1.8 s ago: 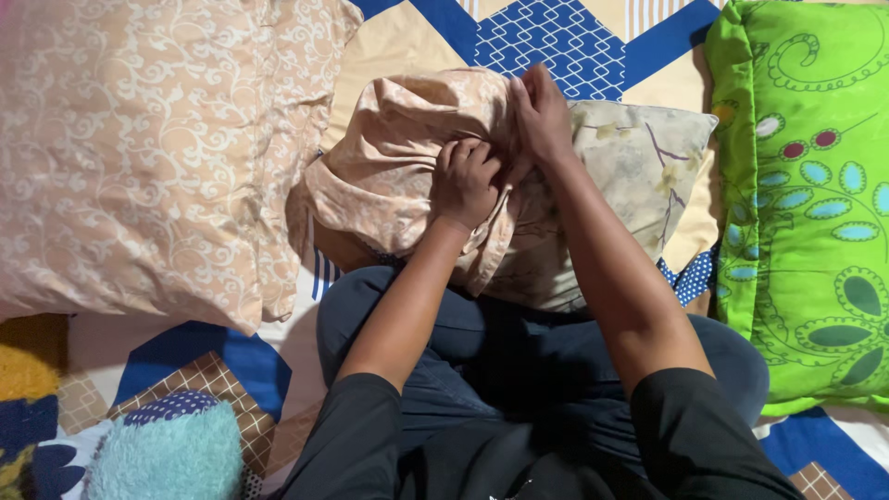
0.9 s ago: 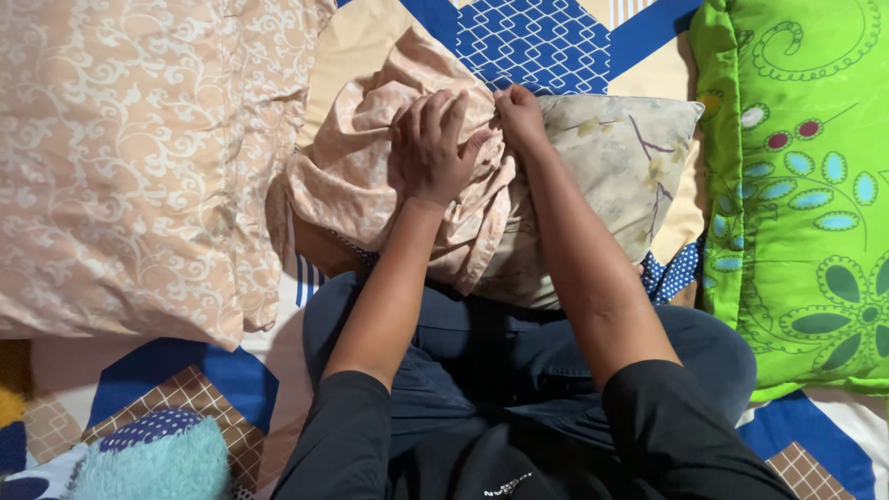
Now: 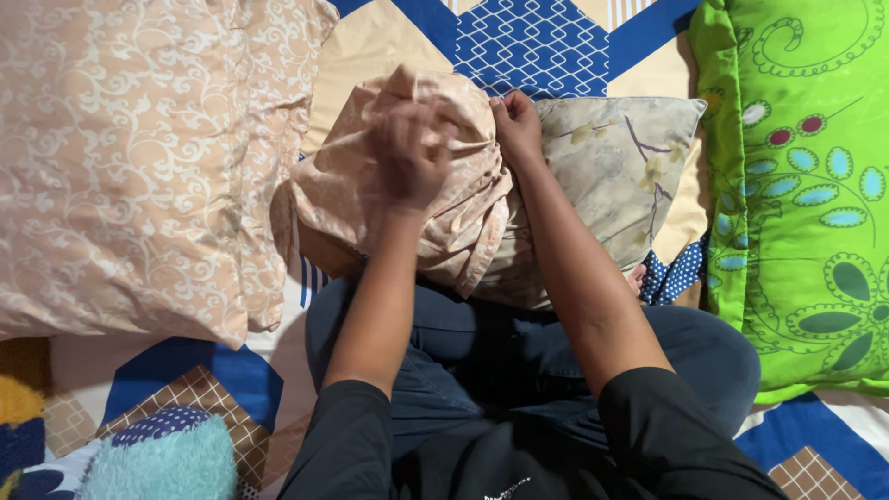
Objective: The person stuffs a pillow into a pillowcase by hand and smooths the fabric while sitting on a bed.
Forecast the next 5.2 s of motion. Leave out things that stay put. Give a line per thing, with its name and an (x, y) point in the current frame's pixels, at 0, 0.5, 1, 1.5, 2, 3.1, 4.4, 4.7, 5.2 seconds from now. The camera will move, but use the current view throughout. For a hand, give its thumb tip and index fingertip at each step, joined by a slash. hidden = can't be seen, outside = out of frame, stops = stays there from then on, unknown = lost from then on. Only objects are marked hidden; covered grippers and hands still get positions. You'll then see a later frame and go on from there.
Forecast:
peach floral pillowcase: (410, 174) (421, 178) (419, 177) (423, 175) (415, 164) (425, 112) (427, 136) (416, 134) (425, 136)
left hand: (446, 124)/(434, 99) (458, 155)/(410, 113) (442, 139)/(411, 114) (447, 144)/(435, 155) (428, 142)/(401, 112) (374, 159)/(365, 166) (530, 190)/(530, 185) (509, 140)/(495, 118) (546, 193)/(528, 150)
right hand: (494, 99)/(500, 112) (499, 67)/(495, 77) (499, 88)/(510, 95) (503, 88)/(513, 100) (492, 101)/(500, 92) (472, 140)/(469, 115) (537, 154)/(536, 141) (520, 159)/(538, 141) (535, 148)/(545, 130)

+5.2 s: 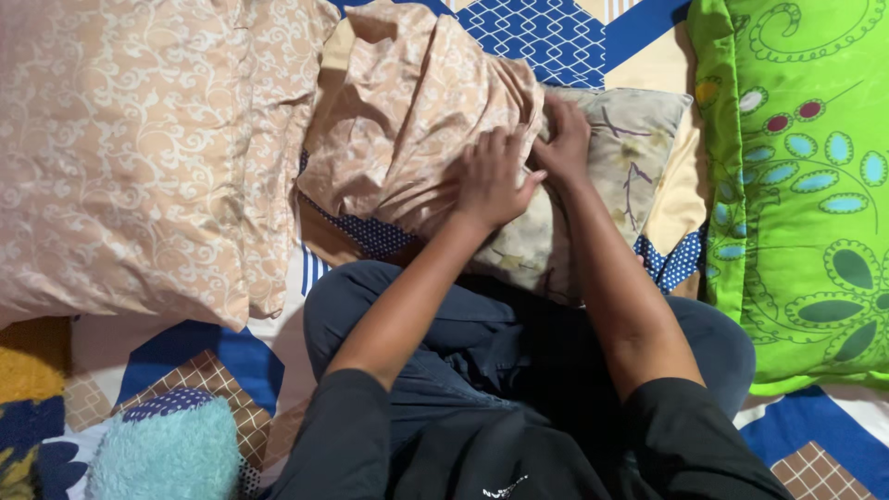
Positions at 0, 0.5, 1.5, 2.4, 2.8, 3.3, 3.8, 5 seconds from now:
peach floral pillowcase: (420, 122) (413, 122) (427, 135) (411, 83) (397, 118) (399, 177) (417, 162) (417, 168)
grey-beige pillow with branch print: (590, 183) (591, 172) (597, 188) (615, 140) (605, 147) (586, 208) (579, 203) (600, 195)
left hand: (537, 175)/(518, 132) (498, 201)/(501, 188) (477, 92)/(493, 49) (486, 128)/(480, 82) (493, 106)/(478, 96) (481, 146)/(483, 141) (491, 175)/(492, 171) (466, 157)/(459, 156)
right hand: (531, 133)/(541, 114) (489, 145)/(481, 127) (520, 151)/(546, 105) (493, 177)/(496, 158) (559, 76)/(574, 36) (507, 167)/(502, 161) (518, 188)/(516, 157) (509, 168)/(528, 144)

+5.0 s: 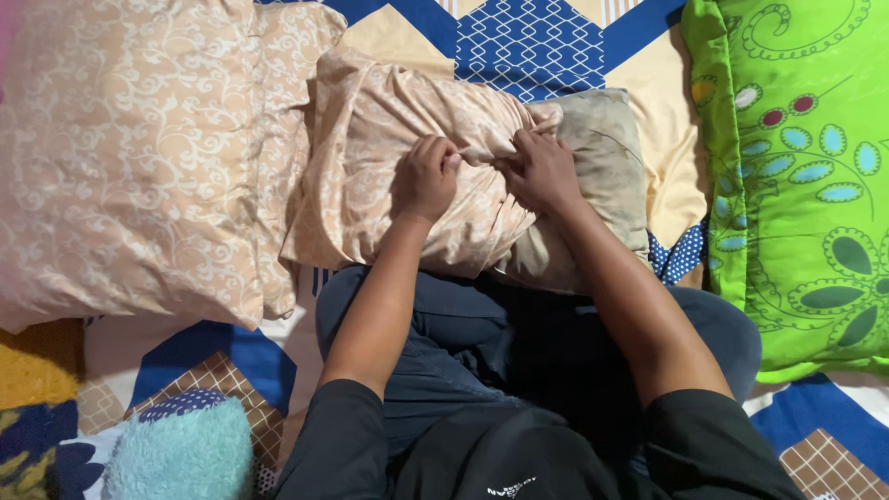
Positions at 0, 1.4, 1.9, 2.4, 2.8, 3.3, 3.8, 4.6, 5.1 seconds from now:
peach floral pillowcase: (410, 167) (442, 155) (441, 157) (428, 155) (429, 155) (438, 153) (449, 148) (445, 160) (458, 163)
grey-beige pillow with branch print: (590, 192) (606, 183) (607, 185) (602, 185) (603, 185) (607, 186) (616, 187) (615, 185) (626, 191)
left hand: (459, 155)/(452, 154) (430, 136)/(426, 139) (430, 136)/(427, 134) (429, 139)/(424, 141) (427, 143)/(421, 148) (448, 152)/(440, 143) (472, 182)/(474, 180) (400, 122)/(396, 123) (433, 147)/(427, 127)
right hand: (501, 166)/(519, 143) (506, 160)/(501, 139) (497, 124)/(492, 105) (449, 148)/(442, 128) (445, 147)/(454, 141) (464, 142)/(459, 132) (489, 133)/(482, 124) (500, 105)/(513, 111) (458, 71)/(473, 63)

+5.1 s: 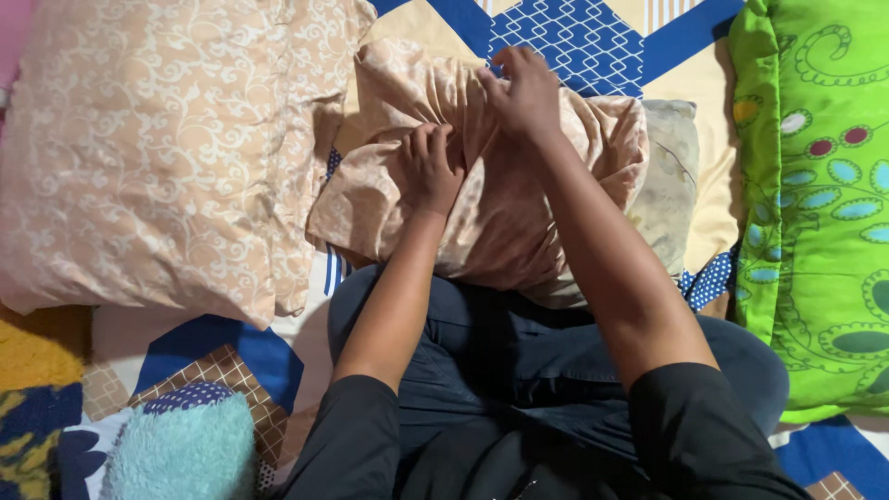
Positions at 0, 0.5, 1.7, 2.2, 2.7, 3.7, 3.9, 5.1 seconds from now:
peach floral pillowcase: (479, 167) (478, 174) (491, 171) (487, 170) (496, 168) (493, 137) (492, 132) (494, 121)
grey-beige pillow with branch print: (653, 208) (656, 208) (663, 210) (649, 214) (636, 254) (640, 230) (646, 225) (639, 210)
left hand: (454, 149)/(450, 128) (389, 113)/(356, 120) (470, 146)/(458, 128) (460, 139)/(454, 143) (471, 147)/(465, 144) (466, 162)/(457, 161) (457, 162)/(452, 163) (472, 180)/(462, 178)
right hand: (486, 73)/(502, 65) (490, 117)/(496, 122) (565, 119)/(574, 128) (586, 116)/(601, 123) (627, 121)/(637, 129) (546, 107)/(553, 94) (504, 176)/(496, 134) (529, 144)/(527, 139)

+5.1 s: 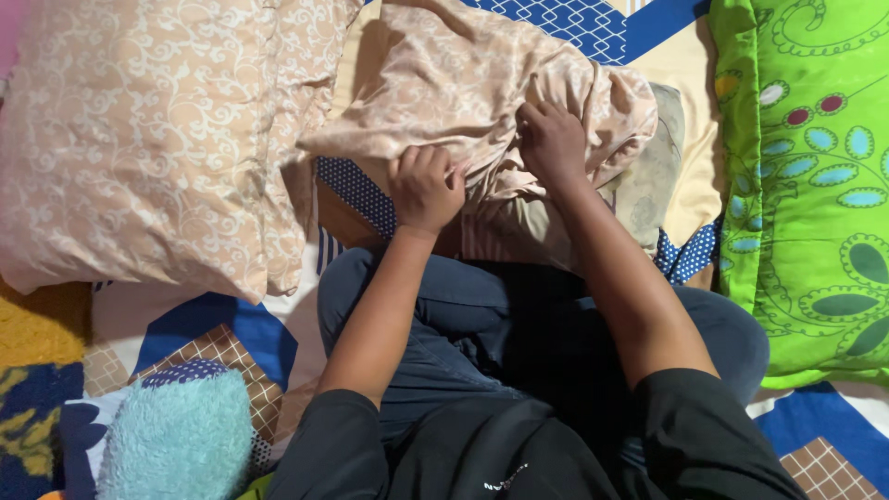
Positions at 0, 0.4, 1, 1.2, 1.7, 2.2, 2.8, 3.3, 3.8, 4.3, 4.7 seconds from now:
peach floral pillowcase: (483, 104) (487, 105) (490, 117) (486, 117) (495, 122) (485, 105) (473, 123) (485, 122) (475, 138) (473, 147) (489, 142)
grey-beige pillow with branch print: (628, 192) (633, 190) (629, 204) (627, 206) (611, 228) (631, 199) (604, 217) (602, 234) (603, 235) (639, 207) (640, 201)
left hand: (461, 164)/(452, 162) (472, 182)/(472, 178) (489, 166)/(477, 158) (504, 179)/(493, 182) (505, 182)/(491, 174) (498, 197)/(473, 179) (495, 175)/(477, 179) (497, 185)/(491, 182) (457, 153)/(411, 123) (398, 114)/(381, 123) (436, 132)/(410, 112)
right hand: (519, 128)/(517, 122) (516, 136)/(514, 127) (565, 100)/(584, 102) (557, 128)/(560, 134) (590, 129)/(599, 133) (523, 174)/(528, 125) (572, 126)/(578, 112) (655, 114)/(650, 115) (561, 105)/(573, 75) (506, 118)/(517, 125) (509, 63)/(518, 44)

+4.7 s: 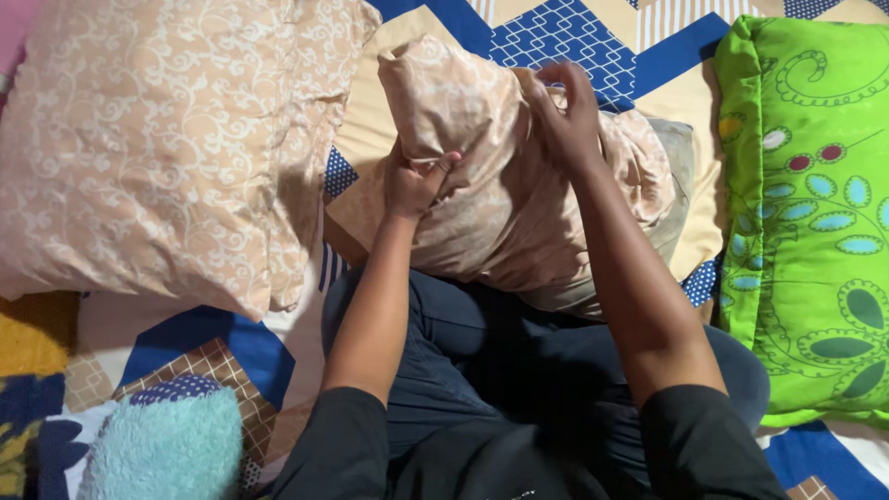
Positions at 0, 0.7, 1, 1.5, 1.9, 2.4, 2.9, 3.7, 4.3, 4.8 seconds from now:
peach floral pillowcase: (507, 169) (507, 193) (505, 183) (516, 184) (509, 176) (504, 172) (506, 164) (499, 138) (493, 144) (493, 147)
grey-beige pillow with branch print: (656, 233) (660, 244) (660, 231) (661, 235) (657, 231) (633, 260) (636, 266) (639, 219) stops
left hand: (455, 158)/(427, 136) (422, 92)/(395, 61) (455, 30)/(446, 38) (438, 84)/(449, 74) (433, 84)/(438, 65) (393, 76)/(393, 78) (393, 69)/(367, 51) (376, 185)/(368, 192) (438, 215)/(429, 208) (516, 260)/(510, 254)
right hand: (531, 94)/(540, 77) (500, 120)/(503, 120) (498, 123)/(503, 119) (513, 118)/(518, 114) (561, 121)/(569, 117) (598, 119)/(608, 133) (624, 141)/(639, 143) (478, 169)/(485, 122) (476, 200)/(476, 139) (521, 204)/(518, 186)

